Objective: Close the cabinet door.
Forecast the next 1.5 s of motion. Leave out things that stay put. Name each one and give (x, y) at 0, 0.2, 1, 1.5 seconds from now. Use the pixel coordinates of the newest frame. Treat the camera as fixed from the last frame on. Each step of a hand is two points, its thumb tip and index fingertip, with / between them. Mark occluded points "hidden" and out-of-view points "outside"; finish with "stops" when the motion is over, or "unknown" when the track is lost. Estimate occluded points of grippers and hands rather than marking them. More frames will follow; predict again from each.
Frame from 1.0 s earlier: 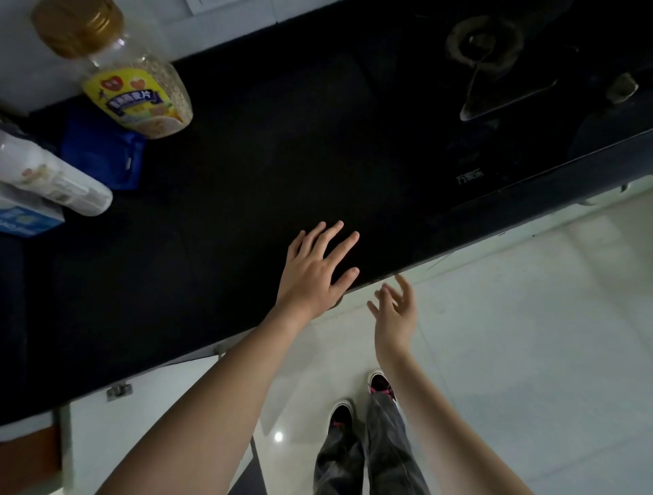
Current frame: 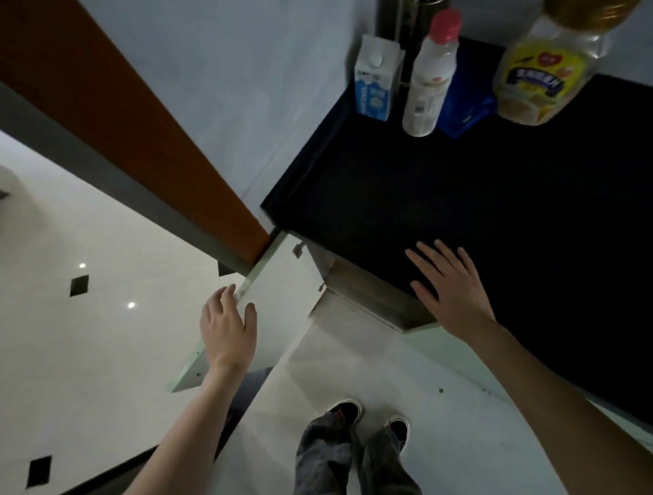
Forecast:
pale green cabinet door: (267, 311) (262, 314) (347, 316) (375, 302)
left hand: (248, 304)/(233, 290) (234, 309)/(233, 318) (357, 327)/(349, 313) (381, 303)/(364, 297)
right hand: (415, 280)/(412, 251) (417, 278)/(415, 250) (441, 289)/(438, 259) (441, 288)/(439, 258)

